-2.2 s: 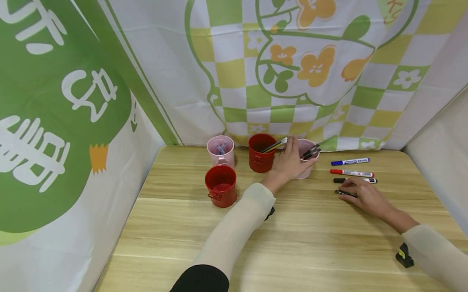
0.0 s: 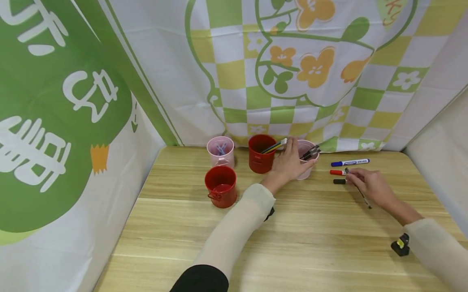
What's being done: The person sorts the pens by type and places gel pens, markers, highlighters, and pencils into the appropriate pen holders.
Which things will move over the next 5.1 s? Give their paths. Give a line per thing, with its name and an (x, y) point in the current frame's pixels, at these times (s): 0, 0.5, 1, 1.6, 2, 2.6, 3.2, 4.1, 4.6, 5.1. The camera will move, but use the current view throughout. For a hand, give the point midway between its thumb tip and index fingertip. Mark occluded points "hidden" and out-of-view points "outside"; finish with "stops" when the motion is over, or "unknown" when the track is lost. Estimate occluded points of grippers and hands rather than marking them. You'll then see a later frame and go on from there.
black gel pen: (358, 189) (350, 172) (351, 158) (350, 145) (344, 138) (331, 141) (324, 145) hidden hidden hidden
right hand: (338, 175) (338, 161) (342, 148) (344, 135) (342, 126) (333, 130) (325, 134) (320, 141) (321, 144) (327, 148)

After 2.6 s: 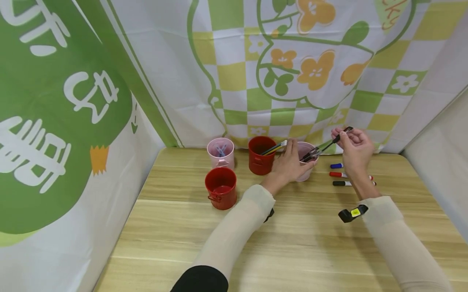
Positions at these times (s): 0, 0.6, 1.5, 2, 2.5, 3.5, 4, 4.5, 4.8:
left hand: (297, 149) (297, 149) (297, 149) (298, 149) (303, 149) (312, 153) (299, 154) (275, 152) (259, 155)
right hand: (332, 132) (325, 136) (320, 143) (321, 145) (326, 150) (330, 164) (331, 171) (331, 176) (331, 177)

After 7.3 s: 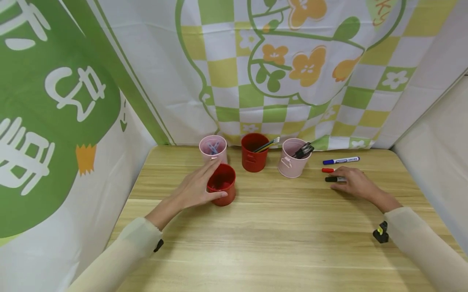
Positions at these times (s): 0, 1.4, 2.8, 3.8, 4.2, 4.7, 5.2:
black-capped marker: (340, 179) (341, 180) (353, 165) (352, 146) (345, 140) (331, 139) (309, 144)
red bucket pen holder: (221, 185) (245, 177) stops
left hand: (218, 176) (241, 168) (243, 167) unknown
right hand: (322, 180) (323, 178) (338, 156) (345, 138) (343, 132) (330, 130) (308, 136)

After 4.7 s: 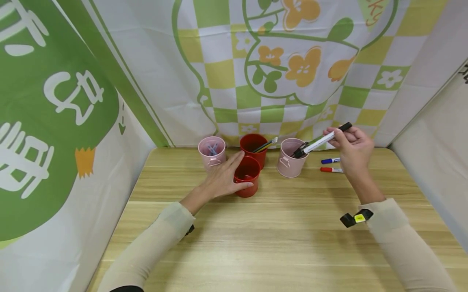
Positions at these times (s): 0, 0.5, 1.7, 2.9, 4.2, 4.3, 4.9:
black-capped marker: (327, 138) (306, 144) (271, 155) (249, 174) stops
right hand: (326, 130) (305, 135) (269, 147) (258, 157) (286, 160) (288, 160) (301, 161)

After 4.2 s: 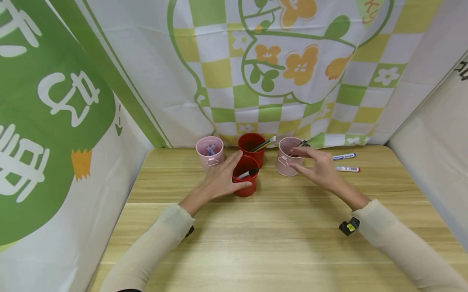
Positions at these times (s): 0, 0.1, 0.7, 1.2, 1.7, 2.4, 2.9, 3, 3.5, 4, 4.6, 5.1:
red-capped marker: (346, 169) (346, 169) (346, 169) (346, 169) (346, 169) (346, 169) (346, 169) (346, 169) (346, 169) (346, 169) (335, 170) (332, 168)
right hand: (284, 159) (287, 159) (299, 160) (307, 162) (315, 165) (318, 168) (317, 170) (317, 171) (318, 171) (318, 170) stops

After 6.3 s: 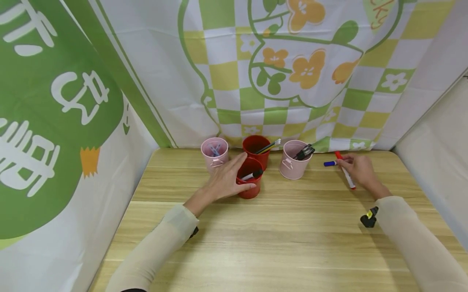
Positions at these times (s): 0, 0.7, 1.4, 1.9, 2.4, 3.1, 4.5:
red-capped marker: (345, 170) (344, 160) (346, 154) (344, 150) (336, 148) (320, 147) (285, 150)
right hand: (329, 161) (338, 149) (343, 145) (342, 142) (335, 139) (320, 137) (283, 142)

